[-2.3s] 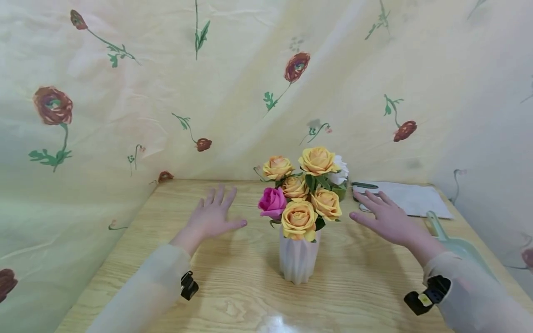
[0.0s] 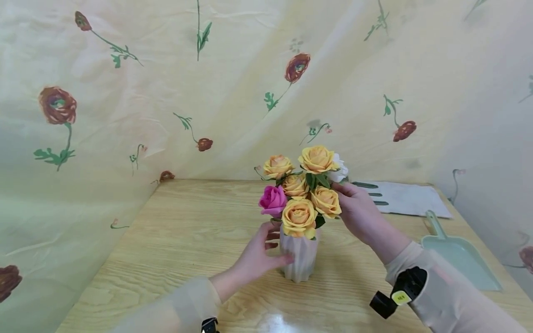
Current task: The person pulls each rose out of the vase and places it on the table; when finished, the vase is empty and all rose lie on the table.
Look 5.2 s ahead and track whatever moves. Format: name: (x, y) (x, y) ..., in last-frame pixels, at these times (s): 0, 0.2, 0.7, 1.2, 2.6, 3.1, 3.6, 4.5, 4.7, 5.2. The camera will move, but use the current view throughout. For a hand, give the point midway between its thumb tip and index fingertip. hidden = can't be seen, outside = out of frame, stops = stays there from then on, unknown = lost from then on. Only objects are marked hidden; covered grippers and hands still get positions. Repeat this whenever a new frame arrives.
white rose: (339, 168) (339, 169) (343, 163) (358, 147) (443, 141) hidden hidden (355, 197) (347, 201) hidden
right hand: (332, 185) (332, 184) (337, 179) (357, 171) (423, 153) unknown

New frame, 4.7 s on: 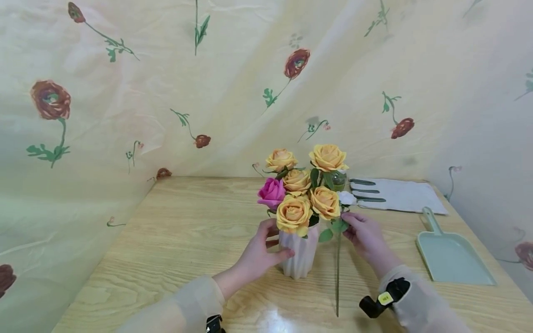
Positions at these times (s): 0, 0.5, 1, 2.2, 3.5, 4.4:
right hand: (351, 215) (336, 223) (336, 226) (350, 206) (342, 181) (331, 174)

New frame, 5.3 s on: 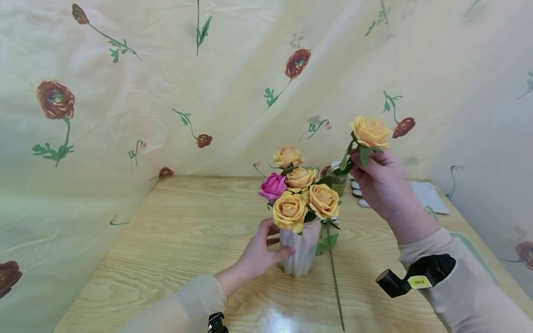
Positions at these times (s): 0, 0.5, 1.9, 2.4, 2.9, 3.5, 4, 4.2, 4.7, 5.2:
yellow rose: (371, 132) (417, 120) hidden hidden (412, 182) (367, 194) (350, 205) (347, 211) (346, 214) (342, 217)
right hand: (367, 152) (406, 136) unknown

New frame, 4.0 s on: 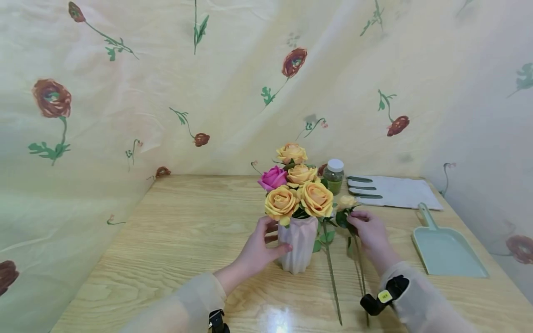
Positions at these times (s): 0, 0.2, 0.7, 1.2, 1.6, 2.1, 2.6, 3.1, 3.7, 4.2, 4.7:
yellow rose: (346, 202) (344, 207) (343, 211) (341, 215) stops
yellow rose: (316, 199) (316, 199) (316, 199) (316, 199) (316, 199) (316, 199) (316, 199) (317, 199) (318, 198) (326, 188) (343, 171)
right hand: (356, 215) (355, 218) (355, 219) (359, 216) (351, 208) (339, 214) (331, 216) (320, 207) (319, 202) (324, 194) (337, 178)

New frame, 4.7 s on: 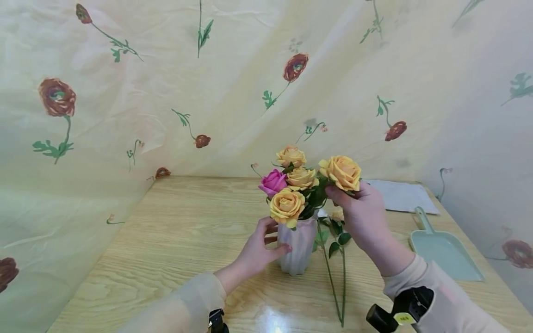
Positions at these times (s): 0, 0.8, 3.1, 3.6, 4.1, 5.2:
yellow rose: (342, 173) (376, 164) (434, 176) (394, 190) (372, 208) (362, 219)
right hand: (336, 180) (365, 176) (421, 184) (392, 199) (374, 219) (368, 227)

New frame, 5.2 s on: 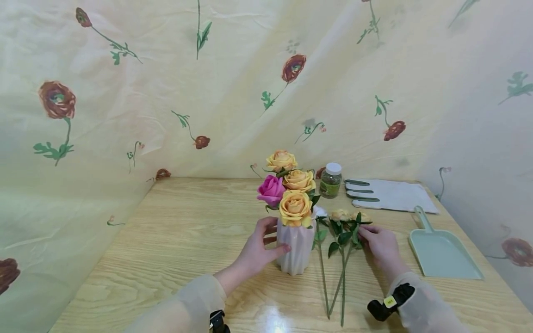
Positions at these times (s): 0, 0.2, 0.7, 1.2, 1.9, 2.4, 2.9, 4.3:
yellow rose: (299, 180) (299, 180) (299, 180) (299, 180) (299, 180) (299, 180) (298, 180) (327, 161)
right hand: (368, 227) (369, 223) (366, 208) (346, 202) (325, 200) (316, 200) (314, 204) (327, 181)

